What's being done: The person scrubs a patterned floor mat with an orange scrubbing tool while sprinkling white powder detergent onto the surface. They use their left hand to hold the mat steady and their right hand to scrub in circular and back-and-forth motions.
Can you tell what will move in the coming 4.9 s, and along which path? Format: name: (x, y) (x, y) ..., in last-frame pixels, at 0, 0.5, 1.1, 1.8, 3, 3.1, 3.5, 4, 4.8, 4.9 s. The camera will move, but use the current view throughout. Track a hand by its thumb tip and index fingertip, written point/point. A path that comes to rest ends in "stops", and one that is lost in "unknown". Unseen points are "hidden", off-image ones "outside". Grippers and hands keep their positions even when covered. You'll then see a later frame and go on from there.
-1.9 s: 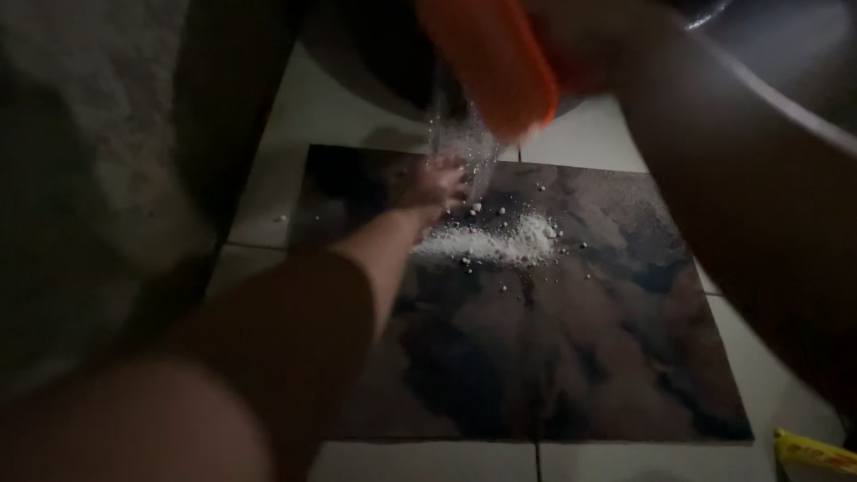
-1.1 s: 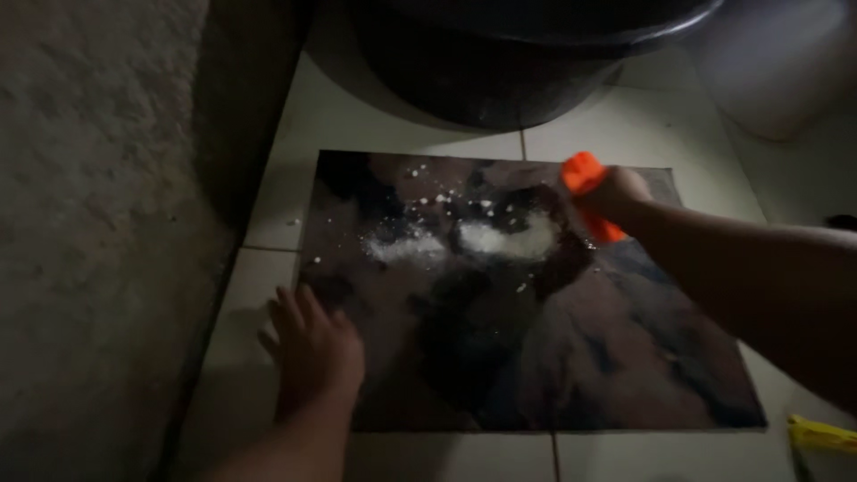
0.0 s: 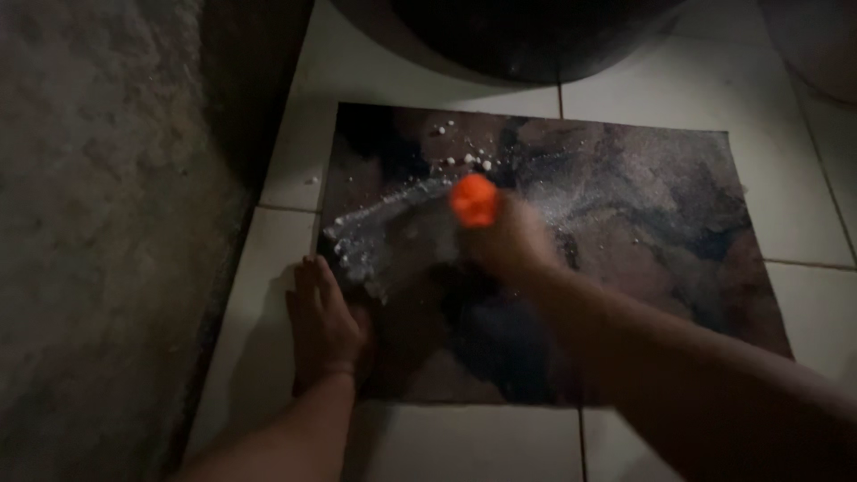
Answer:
orange scrub brush: (477, 214) (662, 253) (494, 240) (392, 185) (438, 216) (474, 219) (628, 247) (418, 216) (552, 225) (479, 222)
left hand: (354, 297)/(316, 248) (343, 294)/(316, 252) (330, 273)/(319, 237) (451, 277)/(421, 284) (453, 307)/(385, 214) (443, 298)/(380, 204) (451, 308)/(381, 212) (466, 308)/(393, 211) (453, 299)/(391, 208) (456, 297)/(390, 214)
right hand: (470, 232)/(484, 225) (629, 252)/(660, 246) (478, 248)/(501, 245) (409, 197)/(422, 187) (434, 226)/(454, 212) (465, 228)/(486, 224) (607, 245)/(628, 253) (426, 236)/(435, 218) (550, 249)/(563, 235) (491, 242)/(498, 238)

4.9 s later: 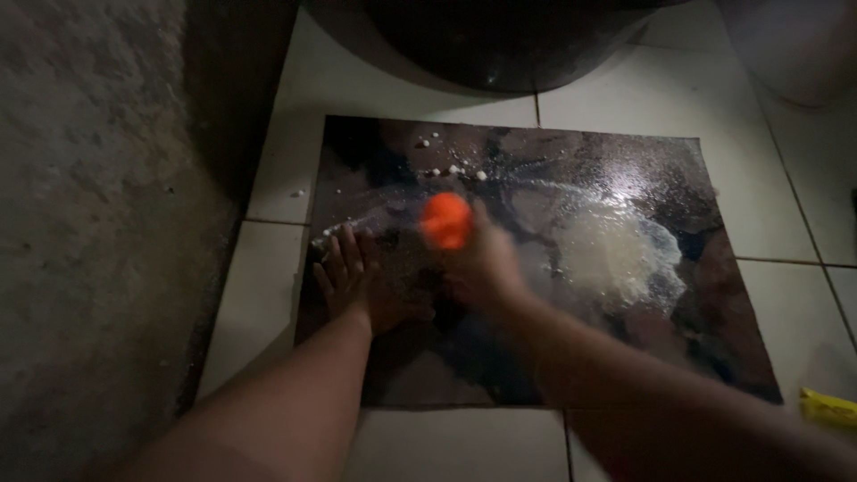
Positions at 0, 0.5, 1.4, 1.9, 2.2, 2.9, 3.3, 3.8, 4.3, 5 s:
orange scrub brush: (449, 232) (551, 249) (480, 137) (428, 157) (438, 211) (479, 133) (480, 239) (522, 132) (503, 238) (509, 148)
left hand: (429, 307)/(360, 227) (424, 316)/(358, 228) (464, 296)/(403, 205) (464, 298)/(406, 204) (464, 296)/(410, 207) (466, 289)/(406, 197) (451, 287)/(405, 196) (419, 261)/(404, 201) (447, 288)/(405, 200) (427, 275)/(414, 199)
right hand: (461, 251)/(468, 246) (535, 255)/(557, 251) (460, 149)/(489, 132) (424, 164)/(441, 140) (445, 223)/(453, 193) (466, 143)/(483, 123) (477, 253)/(477, 222) (513, 148)/(530, 131) (497, 257)/(504, 226) (496, 158)/(514, 134)

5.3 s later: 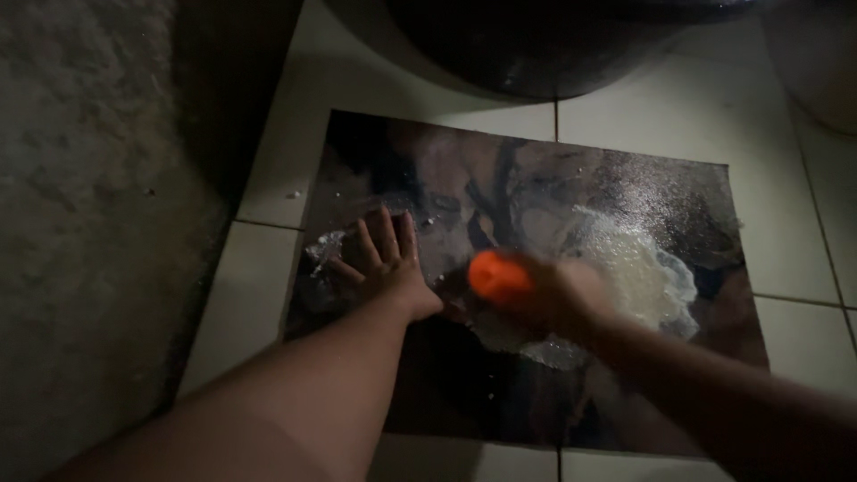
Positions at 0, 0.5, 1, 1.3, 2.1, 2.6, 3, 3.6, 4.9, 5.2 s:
orange scrub brush: (502, 281) (506, 287) (439, 296) (443, 425) (453, 362) (377, 350) (421, 355) (576, 370) (727, 234) (720, 219)
left hand: (446, 313)/(405, 214) (440, 314)/(400, 219) (363, 322)/(371, 237) (379, 355)/(368, 237) (375, 364)/(397, 269) (335, 357)/(359, 265) (329, 375)/(337, 264) (332, 392)/(333, 266) (566, 262)/(553, 215) (571, 246)/(563, 203)
right hand: (493, 288)/(501, 258) (501, 308)/(507, 264) (430, 320)/(442, 274) (426, 446)/(422, 374) (446, 394)/(456, 334) (388, 374)/(398, 313) (420, 377)/(444, 326) (546, 366)/(578, 326) (696, 231)/(738, 223) (684, 207)/(722, 217)

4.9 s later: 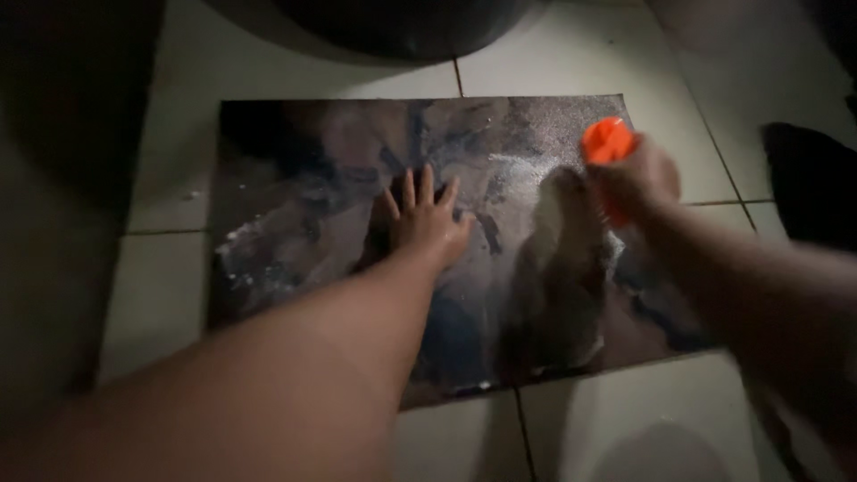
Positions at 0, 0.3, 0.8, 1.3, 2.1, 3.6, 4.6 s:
orange scrub brush: (611, 163) (604, 150) (542, 228) (549, 189) (534, 135) (616, 146) (616, 184)
left hand: (469, 221)/(450, 178) (473, 204)/(460, 163) stops
right hand: (583, 166)/(620, 151) (570, 144)/(607, 148) (543, 236)/(563, 198) (543, 208)/(563, 166) (526, 150)/(545, 114) (593, 164)/(620, 126) (594, 196)/(630, 163)

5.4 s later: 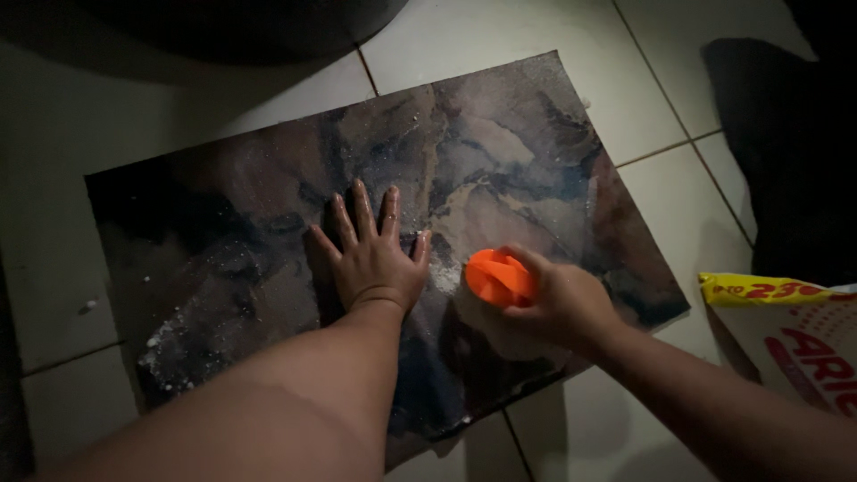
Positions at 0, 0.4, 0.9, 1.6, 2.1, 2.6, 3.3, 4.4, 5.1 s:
orange scrub brush: (505, 281) (529, 94) (476, 246) (459, 95) (471, 241) (498, 121) (569, 90) (510, 74) (534, 63)
left hand: (422, 235)/(391, 187) (423, 232)/(393, 185) (401, 229)/(387, 183) (403, 227)/(378, 181) (397, 230)/(376, 181) (393, 227)/(373, 179) (429, 229)/(390, 176) (428, 235)/(385, 176) (432, 233)/(348, 175)
right hand: (511, 311)/(510, 245) (503, 111)/(535, 65) (470, 270)/(474, 212) (441, 121)/(461, 75) (485, 249)/(482, 203) (481, 138)/(504, 96) (550, 101)/(575, 75) (479, 75)/(508, 56) (498, 57)/(529, 58)

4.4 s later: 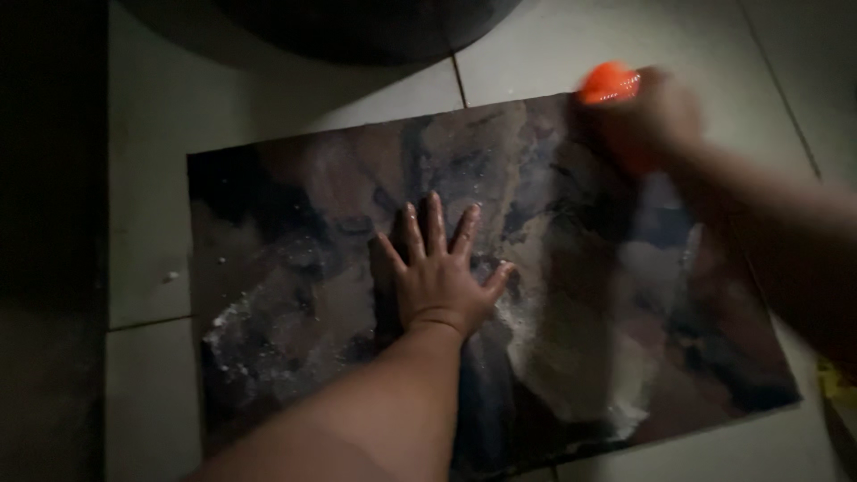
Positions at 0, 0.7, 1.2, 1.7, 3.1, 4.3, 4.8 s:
orange scrub brush: (617, 107) (648, 97) (471, 220) (646, 108) (544, 213) (432, 172) (416, 243)
left hand: (508, 267)/(471, 202) (513, 265)/(436, 198) (510, 267)/(440, 200) (507, 263)/(433, 198) (430, 301)/(363, 250) (401, 294)/(366, 253) (396, 300)/(357, 255)
right hand: (583, 106)/(617, 88) (607, 89)/(643, 92) (459, 232)/(485, 182) (615, 111)/(649, 103) (497, 184)/(536, 181) (413, 193)/(456, 178) (400, 250)/(442, 248)

